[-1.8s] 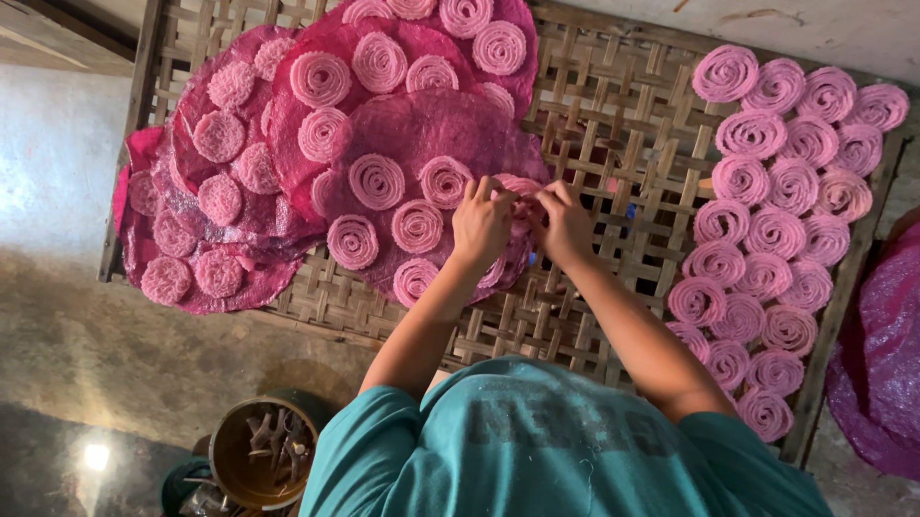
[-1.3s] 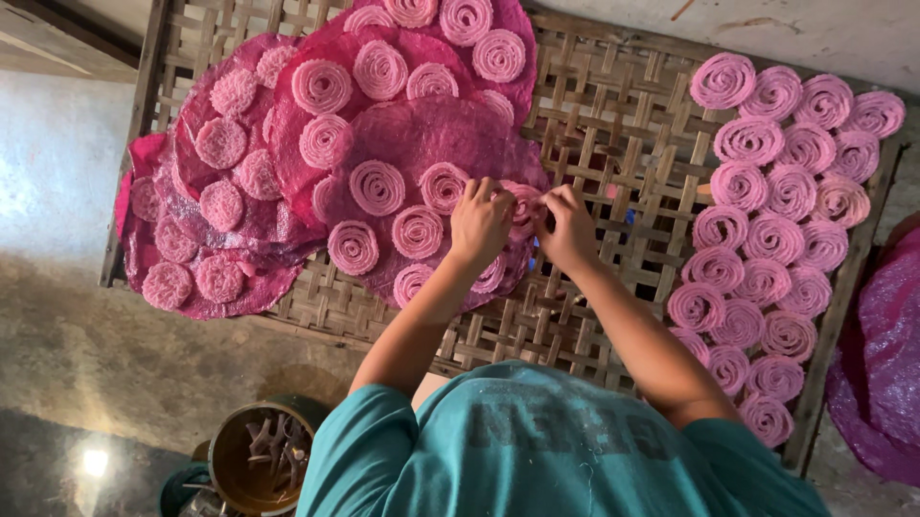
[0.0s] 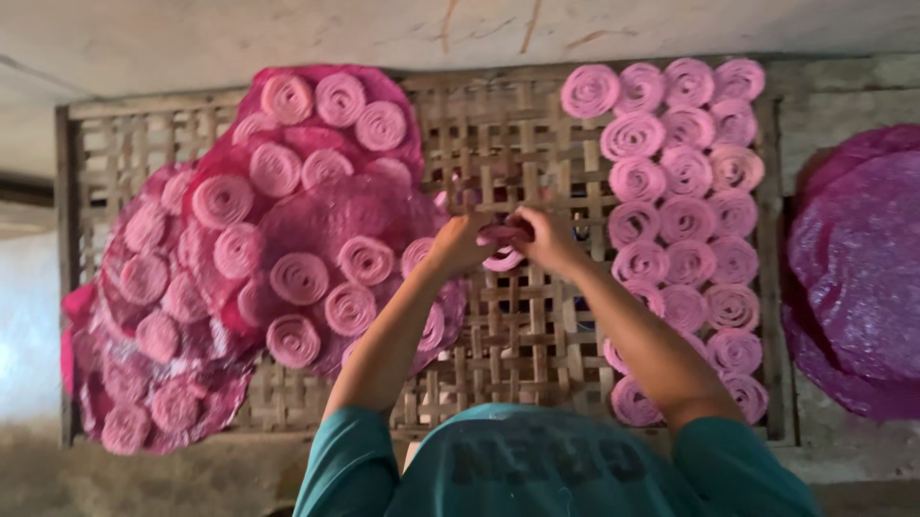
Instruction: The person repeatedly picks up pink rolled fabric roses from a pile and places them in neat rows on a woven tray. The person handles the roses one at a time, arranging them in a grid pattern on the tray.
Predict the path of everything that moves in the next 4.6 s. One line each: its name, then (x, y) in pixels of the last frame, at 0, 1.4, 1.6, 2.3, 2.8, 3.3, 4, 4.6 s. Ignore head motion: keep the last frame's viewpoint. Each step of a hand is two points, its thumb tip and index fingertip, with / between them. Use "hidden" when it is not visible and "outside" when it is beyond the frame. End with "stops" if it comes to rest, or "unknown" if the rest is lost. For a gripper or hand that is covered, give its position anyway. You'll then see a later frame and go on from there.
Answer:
pink rolled rose: (502, 244) (616, 133) (561, 145) stops
pink rolled rose: (365, 260) (365, 260) (365, 260) (485, 229) (580, 183) (571, 178) stops
pink rolled rose: (420, 258) (420, 258) (420, 258) (420, 258) (420, 258) (502, 268) (564, 212) (602, 198)
pink rolled rose: (430, 327) (430, 327) (430, 327) (430, 327) (430, 327) (430, 327) (420, 300) (551, 264)
pink rolled rose: (349, 309) (349, 309) (349, 309) (349, 309) (349, 309) (349, 309) (349, 309) (351, 284)
left hand: (495, 244)/(493, 226) (571, 139)/(567, 126) (450, 194)/(435, 177) (464, 271)/(454, 257) (431, 259)/(414, 248) (501, 278)/(491, 255) (408, 299)/(402, 289) (348, 285)/(335, 268)
right hand: (509, 236)/(511, 224) (598, 163)/(604, 150) (555, 210)/(557, 206) (498, 221)/(490, 219) (588, 177)/(591, 160) (530, 237)/(506, 250) (571, 216)/(580, 186) (549, 258)/(553, 241)

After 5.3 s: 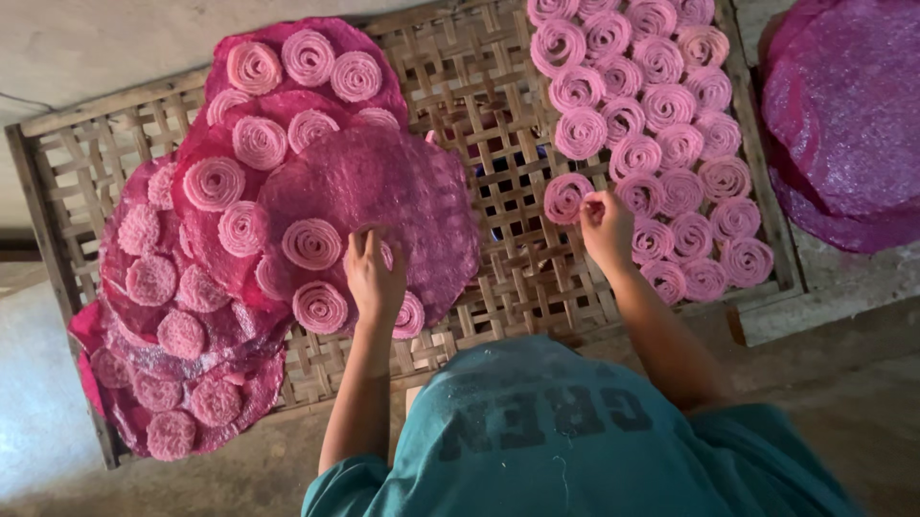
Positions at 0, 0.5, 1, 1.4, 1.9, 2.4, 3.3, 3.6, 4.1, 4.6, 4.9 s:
pink rolled rose: (568, 198) (585, 199) (619, 164) (612, 162) (597, 157) stops
pink rolled rose: (374, 254) (397, 249) (408, 247) (407, 243) (529, 242) (606, 189) (609, 197) stops
pink rolled rose: (404, 314) (404, 314) (404, 314) (404, 314) (404, 314) (431, 285) (607, 227) stops
pink rolled rose: (310, 243) (310, 243) (310, 243) (310, 243) (310, 243) (310, 243) (362, 207) (348, 211) (445, 237) (615, 270) (624, 270)
pink rolled rose: (319, 307) (319, 307) (319, 307) (319, 307) (319, 307) (319, 307) (319, 307) (319, 307) (319, 307) (319, 307) (344, 294)
left hand: (395, 242)/(386, 231) (380, 242)/(370, 224) (393, 250)/(382, 242) (396, 250)/(387, 236) (518, 251)/(510, 238) (423, 283)/(410, 254) (365, 219)/(341, 188) (332, 223)/(312, 197) (422, 245)/(431, 236) (407, 251)/(404, 223) (361, 253)/(342, 225)
right hand: (581, 204)/(586, 198) (589, 198)/(599, 177) (623, 155)/(631, 133) (619, 182)/(629, 180) (554, 228)/(526, 238) (605, 188)/(612, 166) (598, 229)/(610, 210) (617, 225)/(630, 207) (509, 260)/(493, 255) (613, 275)/(627, 257) (622, 274)/(642, 255)

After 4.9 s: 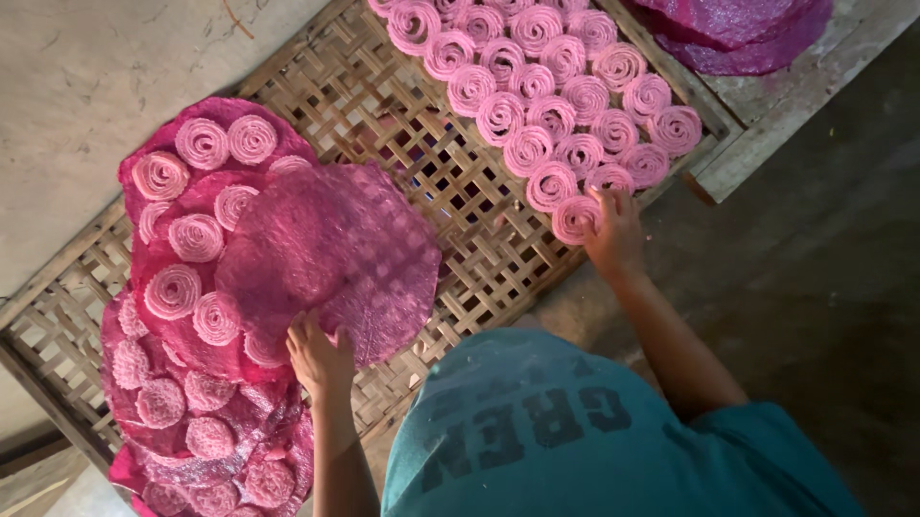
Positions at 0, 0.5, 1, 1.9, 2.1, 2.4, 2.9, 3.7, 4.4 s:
pink rolled rose: (552, 187) (558, 184) (564, 179) (578, 185) stops
pink rolled rose: (330, 360) (341, 356) (348, 356) (437, 228) (462, 201) (471, 202) (471, 200) (463, 163) (366, 34)
left hand: (339, 325)/(308, 309) (335, 338)/(317, 332) (337, 347)/(322, 343) (430, 298)/(414, 281) (407, 321)/(394, 302) (439, 253)/(433, 233) (468, 208)/(467, 206) (414, 204)/(405, 186) (344, 261)/(334, 240)
right hand: (584, 219)/(592, 192) (565, 184)/(568, 179) (570, 181)/(574, 171) (449, 217)/(443, 217) (467, 194)/(476, 191) (485, 190)/(482, 179) (480, 188)/(481, 180) (458, 155)/(453, 135) (354, 16)/(350, 1)

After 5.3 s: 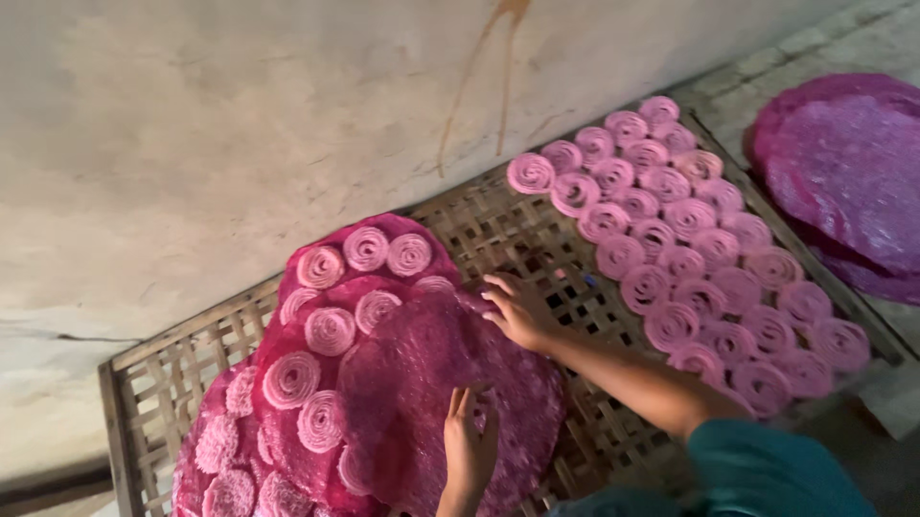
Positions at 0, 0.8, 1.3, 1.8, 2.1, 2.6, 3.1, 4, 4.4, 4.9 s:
pink rolled rose: (377, 312) (377, 312) (377, 312) (377, 312) (482, 310) (482, 303) (548, 199) (556, 184) stops
pink rolled rose: (329, 330) (329, 330) (329, 330) (329, 330) (329, 330) (437, 338) (433, 336) (560, 265) (579, 220) (585, 219)
pink rolled rose: (433, 289) (433, 289) (433, 289) (433, 289) (433, 289) (433, 289) (433, 289) (433, 289) (433, 289) (575, 327)
round translucent purple-pink sheet: (451, 402) outside (838, 167) stops
round magenta sheet: (333, 373) (333, 373) (333, 373) (410, 368) (486, 382) stops
left hand: (492, 409)/(493, 384) (639, 397)/(630, 381) (529, 390)/(504, 362) (506, 393)/(500, 379) (568, 412)/(546, 378) (440, 351)/(423, 347) (431, 338)/(419, 330) (555, 306)/(544, 283) (539, 334)/(522, 310) (594, 334)/(580, 320)
right hand: (484, 315)/(486, 290) outside (827, 223)/(849, 206) (551, 330)/(546, 325) (492, 339)/(491, 324) (496, 314)/(497, 305) (555, 196)/(563, 183) (570, 252)/(557, 252) (588, 217)/(583, 194) (593, 302)/(575, 317)

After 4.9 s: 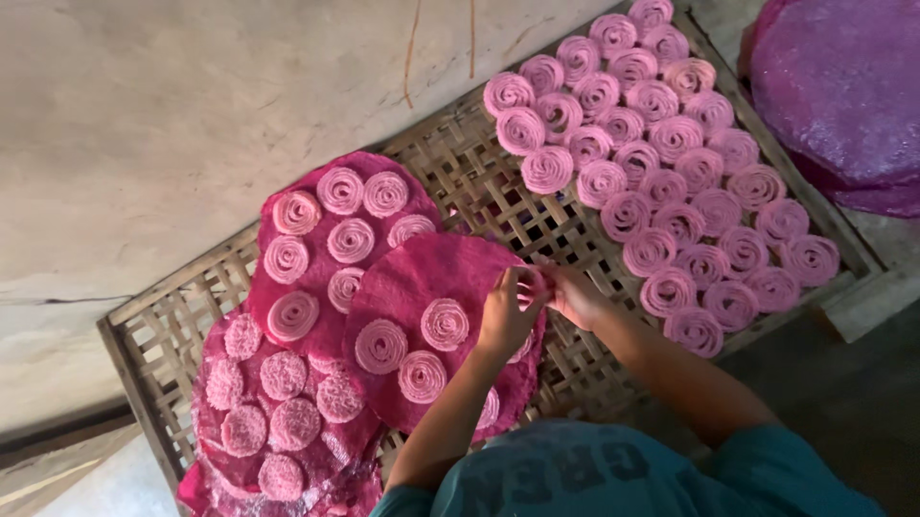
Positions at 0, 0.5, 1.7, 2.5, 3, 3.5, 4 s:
pink rolled rose: (526, 284) (562, 206) (571, 201) stops
pink rolled rose: (444, 325) (445, 322) (592, 242) stops
pink rolled rose: (517, 342) (517, 342) (517, 330) (605, 272) stops
pink rolled rose: (423, 376) (423, 376) (423, 376) (439, 362) (433, 381) (542, 366) (565, 355)
left hand: (538, 292)/(525, 279) (435, 324)/(412, 304) (506, 332)/(498, 310) (461, 354)/(445, 327) (427, 379)/(422, 366) (520, 401)/(509, 374) (486, 406)/(479, 389)
right hand: (542, 259)/(526, 275) (566, 203)/(571, 179) (601, 240)/(608, 215) (609, 270)/(608, 261) (560, 331)/(568, 312) (573, 360)/(561, 351) (574, 360)/(584, 342)

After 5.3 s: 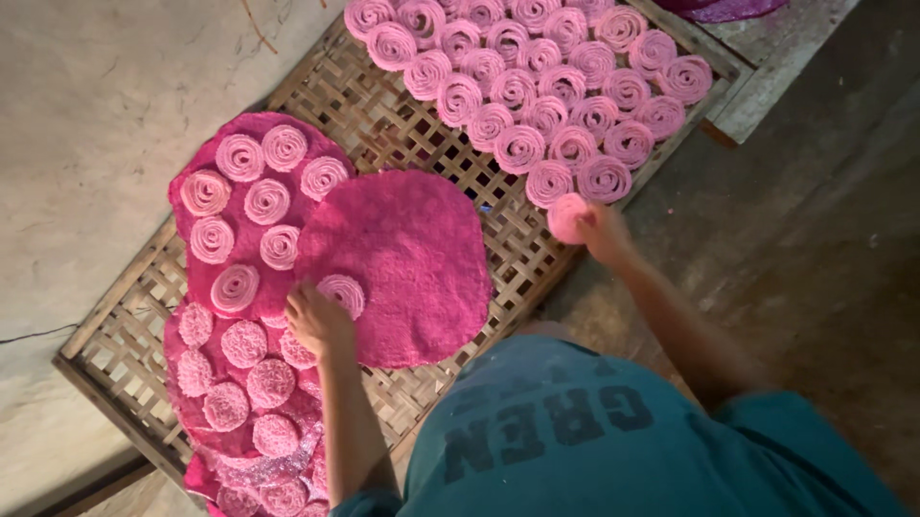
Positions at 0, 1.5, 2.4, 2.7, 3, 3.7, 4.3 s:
pink rolled rose: (569, 218) hidden hidden (563, 242) stops
pink rolled rose: (339, 297) (334, 39) (313, 37) (337, 60) stops
round magenta sheet: (394, 267) (394, 267) (394, 267) (389, 281) outside hidden hidden
round magenta sheet: (259, 213) (259, 213) (259, 213) (259, 213) (259, 213) (277, 254) (365, 288)
left hand: (331, 297)/(314, 274) (331, 306)/(320, 293) (357, 308)/(340, 298) (369, 276)/(359, 263) (364, 247)/(333, 242) (360, 307)/(349, 292) (303, 306)/(271, 309)
right hand: (574, 223)/(576, 216) (319, 21)/outside (309, 77)/(296, 62) (380, 180)/(379, 176) outside (563, 65)/(559, 46) (318, 264)/(309, 255)

